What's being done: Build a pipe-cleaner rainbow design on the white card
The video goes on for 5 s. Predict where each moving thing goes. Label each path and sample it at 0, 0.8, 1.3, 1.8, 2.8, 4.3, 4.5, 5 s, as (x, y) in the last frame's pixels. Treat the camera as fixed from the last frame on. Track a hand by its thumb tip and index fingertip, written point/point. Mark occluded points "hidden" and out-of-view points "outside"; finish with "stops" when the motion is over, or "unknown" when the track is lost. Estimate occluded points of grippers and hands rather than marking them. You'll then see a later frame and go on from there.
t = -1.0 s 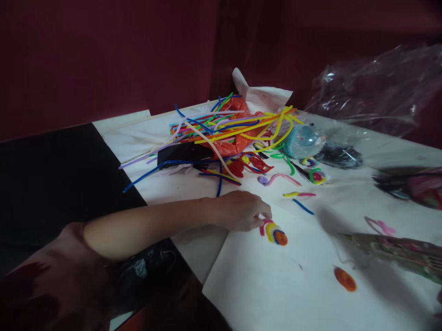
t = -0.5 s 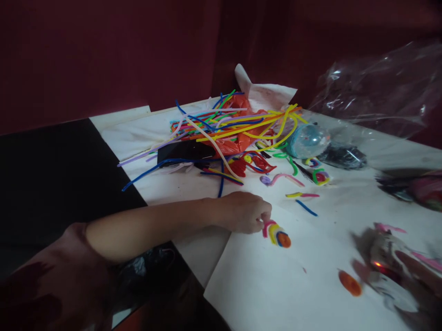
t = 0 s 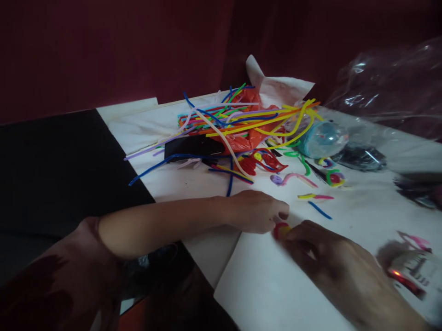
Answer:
left hand: (269, 222)/(285, 223) (272, 226)/(282, 232) (274, 228)/(283, 227) (279, 231)/(280, 228) (282, 237)/(279, 229) (275, 241)/(270, 238) (275, 247)/(269, 243) (277, 250)/(271, 240)

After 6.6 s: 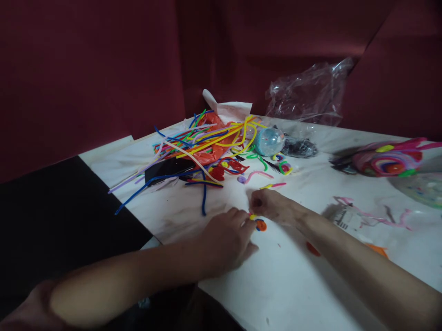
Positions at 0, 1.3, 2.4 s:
left hand: (257, 252)/(256, 230) (250, 226)/(248, 221) (256, 223)/(247, 221)
right hand: (254, 211)/(255, 211) (286, 217)/(288, 221) (342, 282)/(336, 288)

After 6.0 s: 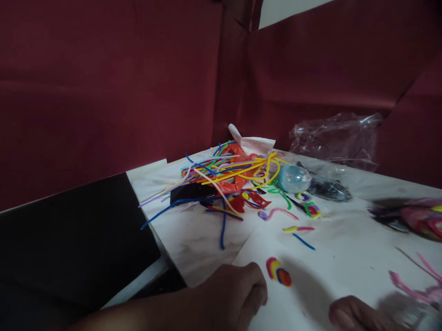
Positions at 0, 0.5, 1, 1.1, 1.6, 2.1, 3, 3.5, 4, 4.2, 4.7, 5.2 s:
long yellow pipe cleaner: hidden hidden hidden hidden hidden (245, 167) (261, 113) (296, 244) (278, 243) (279, 246) (244, 150) (220, 147)
bent red pipe cleaner: (257, 200) (257, 200) (258, 200) (259, 197) (263, 195) (277, 201) stops
left hand: (263, 291)/(264, 307) (245, 275)/(247, 282) (252, 283)/(248, 286) (253, 279)/(250, 283) (240, 227)/(247, 217) (233, 181)/(230, 174) (233, 127)/(228, 132) (287, 246)/(283, 249) (266, 245)/(266, 247) (270, 260)/(265, 260) (240, 166)/(238, 169) (217, 146)/(219, 146)

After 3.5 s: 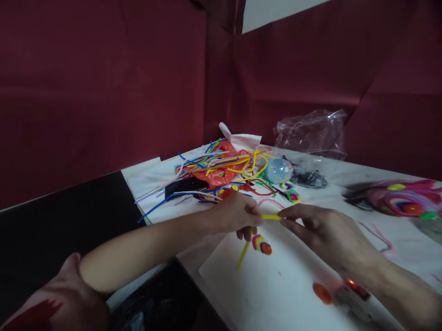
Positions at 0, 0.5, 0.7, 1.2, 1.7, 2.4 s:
long yellow pipe cleaner: (268, 217) (258, 223) (260, 224) (227, 145) (209, 144) (209, 152)
left hand: (264, 222)/(261, 225) (251, 227)/(251, 229) (254, 238)/(250, 239) (226, 159)/(224, 162) (207, 143)/(208, 143) (232, 189)/(230, 197)
right hand: (284, 219)/(279, 218) (277, 229)/(269, 229) (279, 224)/(270, 224) (290, 202)/(294, 181) (310, 245)/(302, 243) (300, 255)/(301, 266)

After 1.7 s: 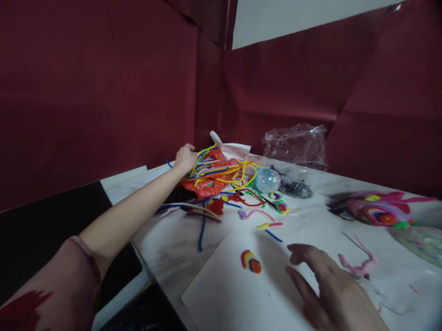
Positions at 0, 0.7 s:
long yellow pipe cleaner: (198, 154) (198, 164)
left hand: (196, 153)/(198, 153) (221, 204)/(219, 213)
right hand: (300, 268)/(292, 263) (290, 278)/(292, 290)

